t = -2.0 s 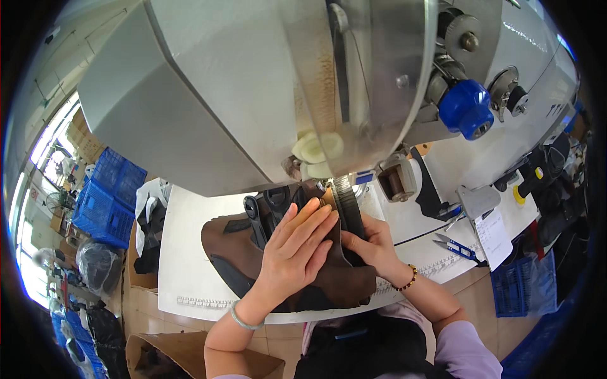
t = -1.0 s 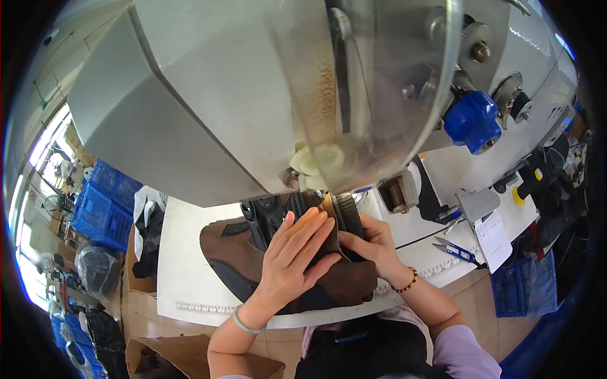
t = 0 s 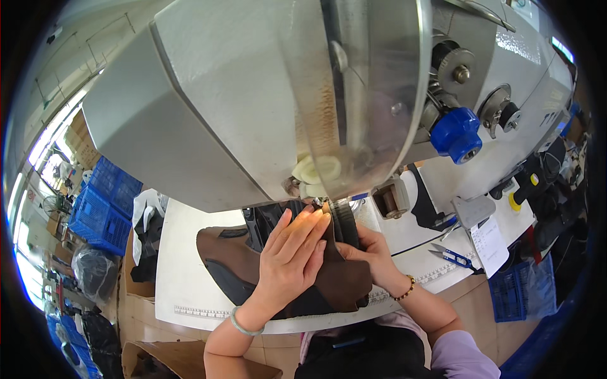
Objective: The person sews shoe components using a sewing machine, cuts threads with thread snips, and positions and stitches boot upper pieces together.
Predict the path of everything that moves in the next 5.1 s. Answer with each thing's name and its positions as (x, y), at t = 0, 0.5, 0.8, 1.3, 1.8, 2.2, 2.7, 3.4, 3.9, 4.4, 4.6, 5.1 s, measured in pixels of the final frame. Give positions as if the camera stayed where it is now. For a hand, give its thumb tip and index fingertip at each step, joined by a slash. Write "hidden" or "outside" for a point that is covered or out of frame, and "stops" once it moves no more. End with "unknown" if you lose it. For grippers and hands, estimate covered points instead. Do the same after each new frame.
left hand: (318, 241)/(326, 219) (316, 238)/(325, 219) (319, 239)/(325, 218) (323, 245)/(323, 221) (332, 250)/(329, 223) (327, 252)/(329, 225) (326, 248)/(324, 217) (320, 253)/(327, 223) (322, 247)/(324, 215) (333, 282)/(331, 226) (334, 280)/(332, 229) (339, 278)/(334, 228)
right hand: (335, 246)/(327, 230) (337, 253)/(329, 236) (337, 251)/(330, 236) (336, 246)/(329, 232) (340, 249)/(332, 229) (338, 253)/(330, 235) (336, 251)/(329, 231) (342, 257)/(333, 234) (339, 251)/(331, 227) (343, 247)/(332, 230) (341, 249)/(331, 231) (341, 255)/(333, 237)

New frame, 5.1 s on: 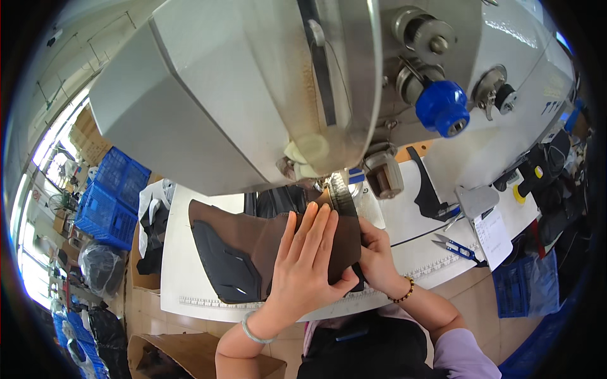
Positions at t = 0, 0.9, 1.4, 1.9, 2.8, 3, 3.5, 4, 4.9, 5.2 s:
brown and black boot upper: (273, 246) (276, 243) (276, 249) (275, 245) (273, 242) (272, 243) (272, 238) (272, 234) (270, 227) (274, 219)
left hand: (339, 265)/(333, 214) (337, 252)/(326, 216) (334, 250)/(326, 223) (333, 253)/(326, 218) (338, 249)/(331, 214) (338, 252)/(329, 215) (335, 245)/(326, 205) (337, 242)/(338, 209) (321, 236)/(331, 206) (317, 232)/(327, 205)
right hand: (341, 242)/(334, 224) (347, 281)/(337, 255) (357, 285)/(350, 281) (340, 275)/(331, 252) (339, 244)/(330, 232) (339, 248)/(331, 235) (338, 239)/(328, 221) (339, 238)/(330, 220) (323, 237)/(316, 224) (315, 244)/(315, 225)

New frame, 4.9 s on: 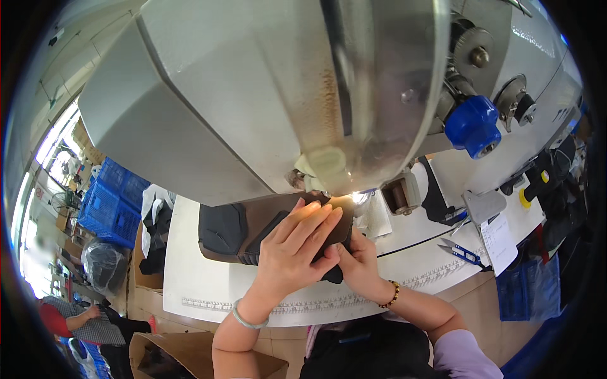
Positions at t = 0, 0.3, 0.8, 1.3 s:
brown and black boot upper: (277, 232) (281, 224) (279, 227) (288, 226)
left hand: (329, 242)/(340, 212) (324, 238)/(336, 212) (330, 226)/(333, 212) (311, 219)/(306, 216)
right hand: (330, 243)/(324, 229) (322, 250)/(322, 230) (318, 257)/(321, 235) (352, 234)/(362, 215)

